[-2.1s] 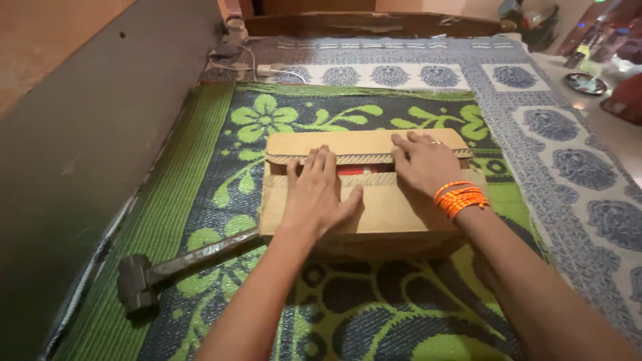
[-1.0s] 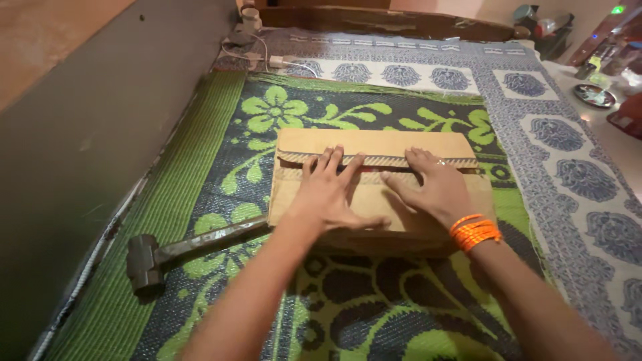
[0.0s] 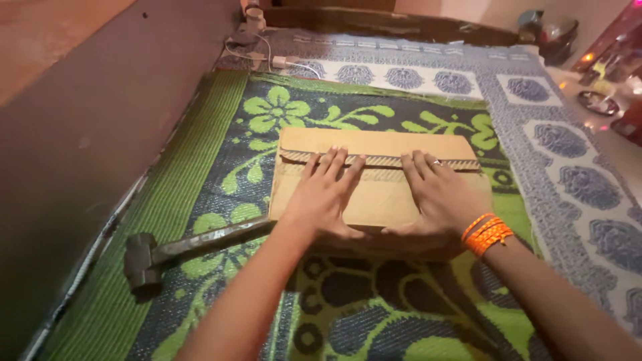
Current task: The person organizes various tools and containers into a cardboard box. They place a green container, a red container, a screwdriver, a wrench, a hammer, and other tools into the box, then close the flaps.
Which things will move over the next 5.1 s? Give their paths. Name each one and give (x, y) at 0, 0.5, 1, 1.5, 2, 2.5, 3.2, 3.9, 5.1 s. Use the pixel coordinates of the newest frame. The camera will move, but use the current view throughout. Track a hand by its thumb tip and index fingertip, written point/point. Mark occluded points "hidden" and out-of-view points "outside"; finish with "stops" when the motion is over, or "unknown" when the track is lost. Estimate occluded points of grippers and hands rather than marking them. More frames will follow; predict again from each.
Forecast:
dark sledge hammer: (189, 248) (189, 248) (189, 248) (184, 259) (188, 256) (162, 158) (400, 173) (397, 179) (383, 167)
left hand: (363, 239)/(361, 153) (365, 243)/(351, 160) (363, 230)/(347, 160) (354, 234)/(338, 162) (355, 241)/(336, 161) (364, 247)/(347, 165) (353, 197)/(356, 166) (363, 201)/(358, 151) (271, 227)/(284, 171)
right hand: (389, 228)/(414, 152) (390, 220)/(405, 155) (163, 253)/(164, 224) (189, 271)/(180, 252) (171, 281)/(169, 261) (161, 171)/(172, 150) (400, 132)/(418, 148) (403, 146)/(422, 163) (406, 207)/(413, 216)

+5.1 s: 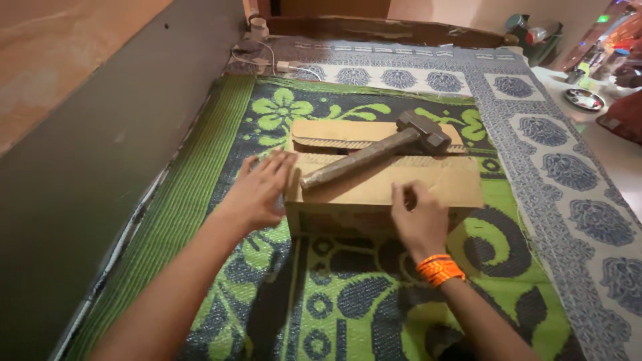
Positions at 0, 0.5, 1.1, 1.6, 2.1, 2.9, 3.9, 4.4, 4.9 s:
left hand: (279, 208)/(290, 157) (281, 201)/(277, 175) (291, 211)/(278, 203) (297, 211)/(284, 196) (292, 215)/(278, 193) (282, 216)/(271, 205) (266, 206)/(258, 202) (276, 221)/(268, 212) (285, 224)/(273, 207)
right hand: (397, 186)/(404, 195) (453, 177)/(464, 162) (454, 176)/(472, 170) (455, 179)/(472, 174) (453, 182)/(476, 173) (445, 184)/(469, 178) (458, 189)/(484, 183) (445, 190)/(467, 182) (445, 188)/(468, 183)

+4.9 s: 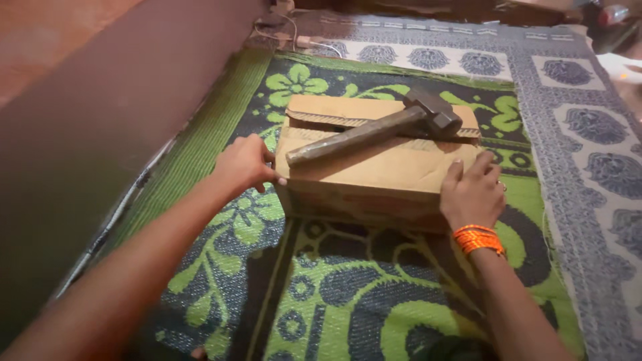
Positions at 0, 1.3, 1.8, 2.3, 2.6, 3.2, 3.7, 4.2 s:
left hand: (282, 183)/(272, 167) (278, 168)/(280, 151) (300, 166)/(300, 153) (281, 171)/(285, 160) (294, 184)/(281, 173) (293, 170)/(281, 158) (294, 179)/(282, 161) (294, 177)/(282, 160)
right hand: (457, 160)/(484, 156) (455, 158)/(457, 154) (465, 170)/(474, 164) (458, 159)/(480, 152) (460, 158)/(489, 146) (463, 156)/(492, 148) stops

